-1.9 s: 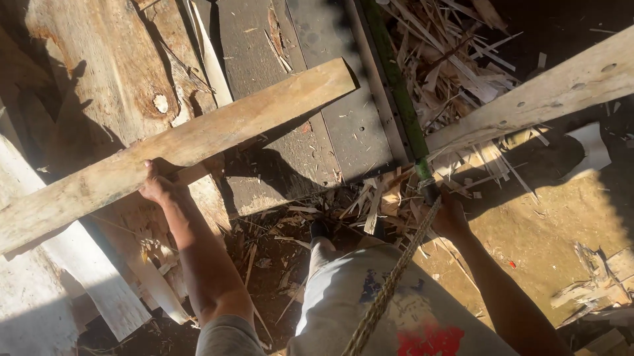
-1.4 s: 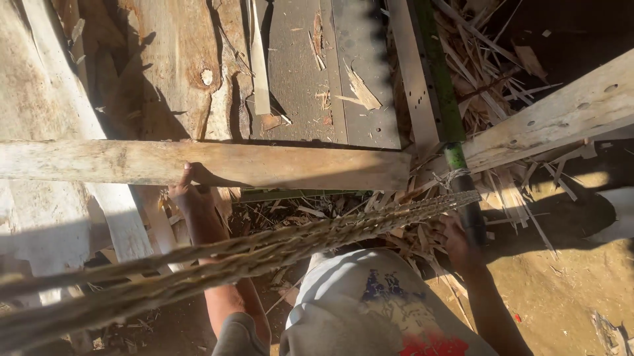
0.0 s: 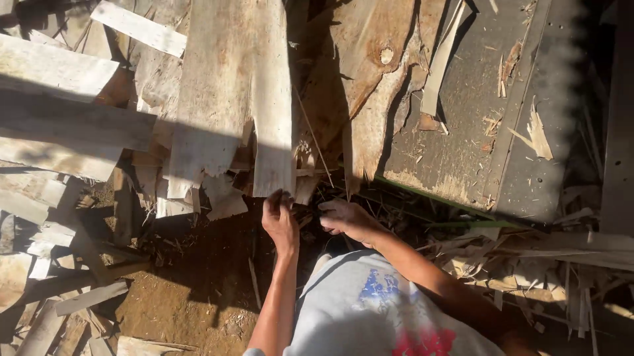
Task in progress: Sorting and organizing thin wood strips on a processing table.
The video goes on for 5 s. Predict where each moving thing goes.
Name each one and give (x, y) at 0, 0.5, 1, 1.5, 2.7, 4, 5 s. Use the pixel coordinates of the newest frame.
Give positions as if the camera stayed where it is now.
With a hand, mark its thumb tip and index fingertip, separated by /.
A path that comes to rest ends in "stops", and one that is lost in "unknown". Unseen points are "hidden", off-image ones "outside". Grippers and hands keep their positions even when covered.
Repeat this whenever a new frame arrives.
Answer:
wide wood veneer sheet: (236, 84) (233, 84) (262, 87) (291, 103) (527, 168) (551, 179) (584, 184)
left hand: (277, 201)/(276, 193) (288, 179)/(264, 163) (310, 183)/(302, 171) (280, 204)/(268, 198) (441, 252)/(443, 235) (450, 255)/(445, 243) (503, 276)/(491, 252)
right hand: (326, 223)/(322, 207) (355, 222)/(355, 217) (323, 159)/(326, 156) (390, 208)/(387, 185) (534, 313)/(528, 300) (585, 318)/(586, 304) outside

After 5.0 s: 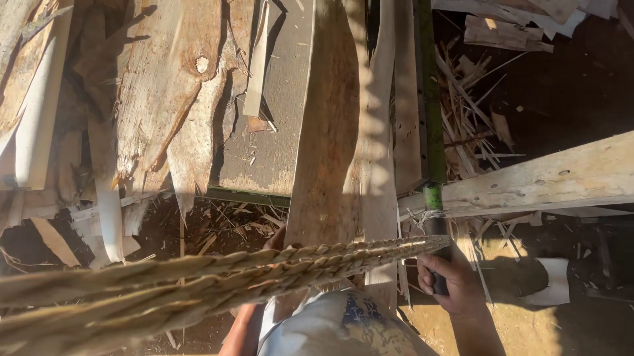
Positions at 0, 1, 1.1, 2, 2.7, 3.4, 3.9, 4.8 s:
wide wood veneer sheet: (342, 138) (355, 111) (357, 110) (355, 110) (339, 111) (297, 136) (279, 160) (224, 147)
green cutter blade lever: (429, 119) (413, 116) (415, 114) (439, 110) (417, 112) (423, 133) (420, 120) (420, 120)
left hand: (300, 243)/(297, 221) (330, 180)/(329, 170) (332, 181)/(331, 170) (334, 174)/(329, 164) (311, 189)/(309, 186) (266, 203)/(265, 182) (186, 275)/(204, 250) (163, 260)/(172, 245)
right hand: (425, 257)/(426, 247) (403, 246)/(410, 228) (405, 244)/(412, 227) (429, 242)/(440, 219) (408, 248)/(415, 237) (439, 244)/(419, 226) (304, 194)/(303, 193) (263, 176)/(283, 159)

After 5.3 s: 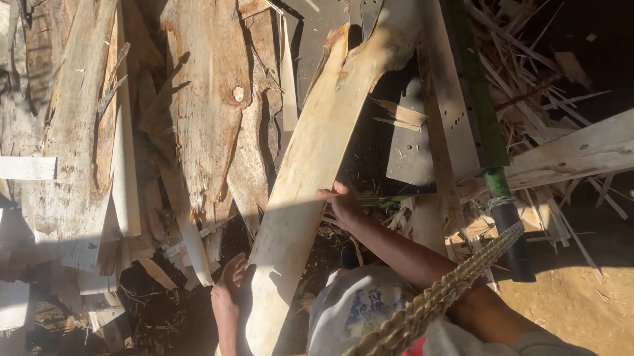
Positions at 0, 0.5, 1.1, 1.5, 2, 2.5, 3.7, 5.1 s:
wide wood veneer sheet: (307, 178) (284, 182) (220, 175) (235, 139) (249, 113) (252, 123) (366, 134) (386, 84)
green cutter blade lever: (480, 109) (480, 109) (484, 109) (468, 113) (469, 117) (447, 123) (483, 113) (463, 99)
left hand: (256, 269)/(243, 257) (275, 237)/(279, 226) (199, 230)/(192, 213) (206, 166)/(221, 167) (250, 128)/(236, 132) (250, 141)/(244, 143) (336, 212)/(317, 205) (370, 141)/(369, 127)
right hand: (318, 191)/(319, 185) (323, 203)/(320, 196) (537, 224)/(498, 213) (480, 240)/(479, 206) (478, 238)/(481, 215) (455, 241)/(464, 225) (484, 239)/(487, 224) (470, 226)/(480, 201)

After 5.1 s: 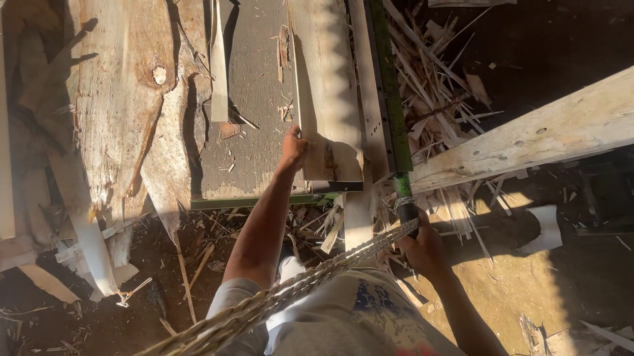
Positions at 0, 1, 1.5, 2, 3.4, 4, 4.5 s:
wide wood veneer sheet: (327, 84) (337, 148) (328, 113) (328, 77) (318, 69) (301, 124) (281, 110)
green cutter blade lever: (391, 109) (400, 110) (400, 111) (396, 108) (379, 105) (395, 121) (398, 122)
left hand: (313, 142)/(311, 127) (303, 242)/(303, 215) (314, 202)/(313, 189) (314, 142)/(311, 125) (300, 138)/(299, 122) (260, 205)/(248, 189) (265, 200)/(265, 184)
right hand: (400, 232)/(411, 206) (407, 246)/(414, 220) (403, 243)/(411, 223) (402, 240)/(413, 211) (387, 226)/(398, 220) (396, 237)/(408, 226) (401, 245)/(411, 232)

